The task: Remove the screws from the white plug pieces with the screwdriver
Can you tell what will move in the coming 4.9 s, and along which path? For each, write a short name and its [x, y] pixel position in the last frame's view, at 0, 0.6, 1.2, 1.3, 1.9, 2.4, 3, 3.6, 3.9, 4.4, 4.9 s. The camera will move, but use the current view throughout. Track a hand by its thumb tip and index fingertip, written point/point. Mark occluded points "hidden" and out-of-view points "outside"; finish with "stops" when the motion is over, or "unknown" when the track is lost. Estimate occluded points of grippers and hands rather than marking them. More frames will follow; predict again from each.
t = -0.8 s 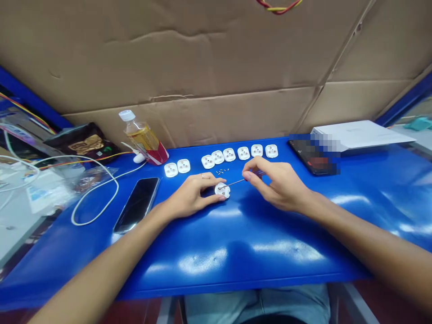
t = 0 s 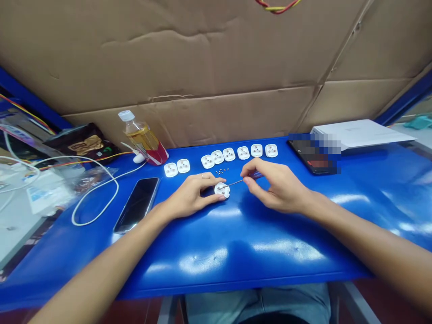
red-handled screwdriver: [243, 180] [247, 168] [246, 166] [246, 166] [249, 166] [246, 182] [244, 186] [245, 184] [243, 185] [245, 184] [242, 186]
left hand: [227, 197]/[229, 184] [226, 199]/[228, 175] [223, 187]/[229, 173] [223, 187]/[230, 173] [223, 190]/[222, 173] [225, 201]/[228, 182] stops
right hand: [247, 181]/[245, 180] [250, 169]/[248, 168] [249, 167]/[241, 162] [249, 167]/[241, 163] [254, 165]/[247, 164] [251, 179]/[243, 178] [242, 182]/[242, 183] [247, 188]/[238, 185] [246, 184]/[241, 182] [248, 189]/[240, 183] [243, 185]/[241, 179]

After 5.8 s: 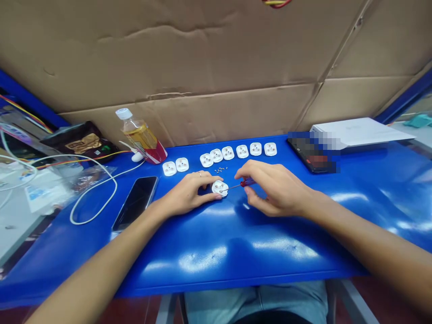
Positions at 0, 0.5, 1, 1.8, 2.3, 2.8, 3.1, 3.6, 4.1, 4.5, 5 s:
red-handled screwdriver: [243, 184] [240, 186] [242, 185] [244, 167] [247, 163] [242, 171] stops
white plug piece: [220, 189] [220, 188] [220, 189] [220, 188] [220, 188] [203, 179] [198, 175] [194, 168] [193, 164] stops
left hand: [223, 197]/[226, 184] [224, 197]/[226, 184] [224, 196]/[226, 182] [224, 188]/[230, 173] [224, 186]/[215, 182] [204, 174]/[204, 174] [205, 179]/[202, 167] [199, 173]/[198, 162] [197, 168]/[198, 157] [207, 167]/[208, 152] [209, 170]/[210, 157]
right hand: [245, 189]/[236, 181] [242, 186]/[238, 184] [246, 188]/[237, 189] [247, 171]/[242, 169] [250, 166]/[245, 164] [245, 174]/[241, 173] stops

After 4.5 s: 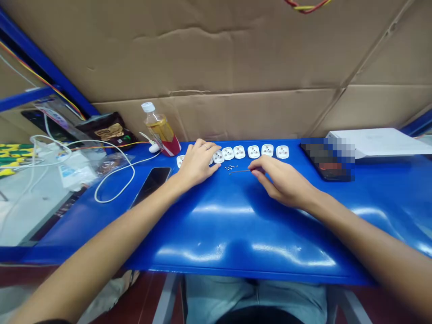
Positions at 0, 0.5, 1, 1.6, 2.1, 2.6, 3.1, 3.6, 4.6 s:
red-handled screwdriver: [250, 170] [251, 168] [250, 180] [250, 180] [249, 182] [249, 185] [248, 184] [253, 182] [252, 185]
white plug piece: [218, 157] [219, 160] [223, 184] [224, 186] [224, 185] [227, 189] stops
left hand: [219, 163]/[221, 149] [221, 165]/[222, 153] [224, 201]/[229, 173] [225, 196]/[229, 177] [225, 196]/[229, 177] [231, 201]/[231, 184] [230, 199]/[231, 183] [231, 198]/[233, 181] [233, 202]/[232, 185]
right hand: [254, 173]/[250, 172] [255, 172]/[251, 170] [253, 181]/[249, 181] [251, 183]/[247, 182] [251, 183]/[247, 183] [248, 183]/[245, 181] [250, 187]/[247, 186] [259, 186]/[247, 183] [254, 187]/[249, 183]

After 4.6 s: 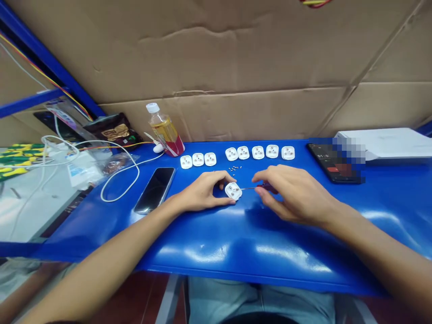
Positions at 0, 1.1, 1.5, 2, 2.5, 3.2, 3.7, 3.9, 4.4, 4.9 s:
red-handled screwdriver: [257, 187] [255, 186] [257, 188] [261, 184] [266, 176] [262, 169] [258, 184] [258, 181] [258, 185] [257, 188]
left hand: [237, 204]/[236, 186] [236, 205]/[236, 186] [237, 205]/[236, 186] [238, 202]/[238, 185] [238, 202]/[239, 180] [236, 177]/[245, 173] [237, 197]/[234, 178] [238, 198]/[236, 186] [237, 204]/[234, 188] [239, 200]/[226, 192]
right hand: [260, 189]/[254, 185] [258, 185]/[256, 181] [262, 187]/[255, 184] [263, 189]/[256, 184] [270, 176]/[264, 176] [262, 171]/[260, 171] [262, 184]/[260, 186] [261, 184]/[259, 185] [260, 185]/[258, 187] [261, 187]/[258, 190]

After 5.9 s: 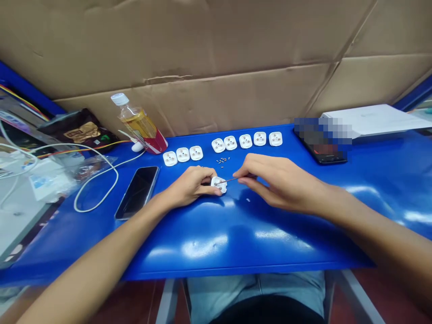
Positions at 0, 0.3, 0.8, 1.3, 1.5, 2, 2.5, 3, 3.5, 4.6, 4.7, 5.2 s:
red-handled screwdriver: [236, 177] [239, 177] [241, 179] [242, 179] [239, 180] [240, 183] [241, 179] [240, 181] [241, 179] [242, 156] [242, 156] [260, 144]
left hand: [227, 193]/[211, 189] [227, 192]/[211, 189] [227, 193]/[211, 190] [226, 193]/[210, 190] [227, 193]/[208, 190] [227, 205]/[209, 190] [230, 202]/[210, 190] [230, 201]/[211, 189] [230, 199]/[210, 189] [218, 178]/[217, 171] [217, 178]/[224, 169] [210, 173]/[217, 164]
right hand: [242, 182]/[238, 183] [241, 179]/[238, 177] [247, 183]/[236, 180] [241, 183]/[236, 176] [246, 180]/[236, 180] [243, 186]/[233, 184] [240, 184]/[235, 177] [241, 180]/[235, 176] [241, 184]/[235, 176] [246, 162]/[241, 158] [246, 161]/[240, 158] [263, 143]/[259, 141]

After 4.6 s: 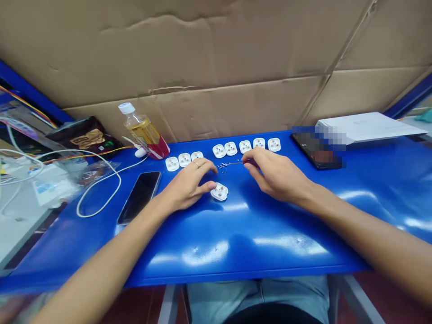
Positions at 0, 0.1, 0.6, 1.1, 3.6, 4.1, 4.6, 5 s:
red-handled screwdriver: [243, 161] [243, 161] [261, 150] [257, 151] hidden hidden [306, 159] [265, 185]
left hand: [221, 182]/[219, 175] [220, 182]/[226, 174] [213, 177]/[219, 168] [219, 178]/[225, 163] [215, 186]/[221, 175] [215, 178]/[218, 168] [220, 206]/[221, 183] [226, 206]/[226, 189]
right hand: [247, 166]/[243, 163] [247, 166]/[242, 163] [263, 149]/[260, 147] [260, 151]/[257, 149] unknown

